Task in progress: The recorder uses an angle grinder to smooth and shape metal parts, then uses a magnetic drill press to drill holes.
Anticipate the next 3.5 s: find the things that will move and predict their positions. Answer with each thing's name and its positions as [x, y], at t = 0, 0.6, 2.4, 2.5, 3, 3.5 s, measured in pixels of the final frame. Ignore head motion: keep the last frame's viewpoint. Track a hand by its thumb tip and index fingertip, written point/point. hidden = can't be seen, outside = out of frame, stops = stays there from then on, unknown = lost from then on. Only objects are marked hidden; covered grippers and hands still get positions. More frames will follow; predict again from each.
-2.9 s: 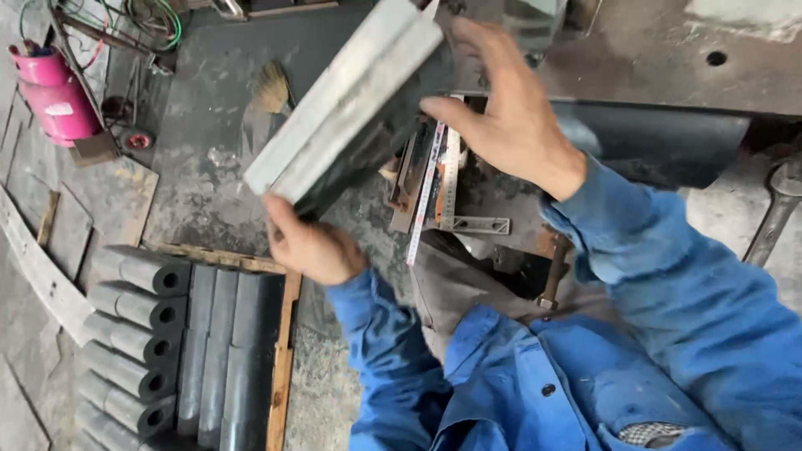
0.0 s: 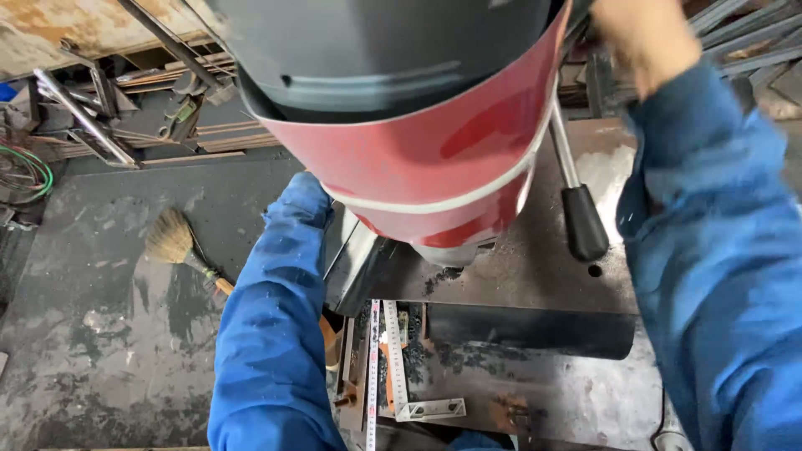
dark block with silver angle-metal cover: [357, 254] [357, 260] [455, 298] stops
drill press feed handle with black grips: hidden [579, 69] [483, 123] [490, 137] [508, 134] [512, 153]
left hand: [364, 165]/[365, 143] [343, 128]/[335, 107] unknown

